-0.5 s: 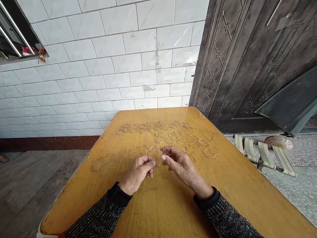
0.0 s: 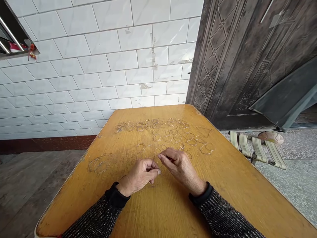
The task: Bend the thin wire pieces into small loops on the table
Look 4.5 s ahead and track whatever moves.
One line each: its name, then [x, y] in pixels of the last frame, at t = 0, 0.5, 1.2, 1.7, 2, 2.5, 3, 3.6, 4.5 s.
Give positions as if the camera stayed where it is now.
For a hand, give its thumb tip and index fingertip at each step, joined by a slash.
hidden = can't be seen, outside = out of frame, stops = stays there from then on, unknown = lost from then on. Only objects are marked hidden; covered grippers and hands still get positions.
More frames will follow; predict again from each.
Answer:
thin metal wire piece: [156, 165] [156, 164] [158, 163] [153, 161] [152, 160] [152, 161] [155, 160] [156, 159] [153, 158]
left hand: [160, 171]/[158, 175] [159, 169]/[156, 175] [161, 170]/[157, 175] [152, 156]/[153, 160] [149, 154]/[152, 155] [152, 156]/[151, 161] [155, 162]/[154, 166] [155, 160]/[155, 164] [150, 157]/[150, 154]
right hand: [160, 155]/[163, 165] [159, 153]/[159, 157] [159, 152]/[161, 158] [152, 163]/[156, 171] [154, 161]/[160, 171] [154, 163]/[160, 172] [157, 153]/[158, 163] [159, 151]/[158, 160] [156, 160]/[159, 168]

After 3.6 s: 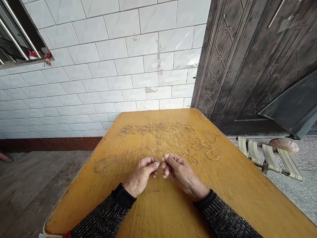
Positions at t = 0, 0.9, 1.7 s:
thin metal wire piece: [161, 163] [158, 162] [155, 164]
left hand: [161, 163]/[160, 168] [156, 161]/[156, 157] [154, 155]/[153, 161]
right hand: [164, 155]/[163, 163] [161, 164]/[164, 172] [161, 169]/[163, 175]

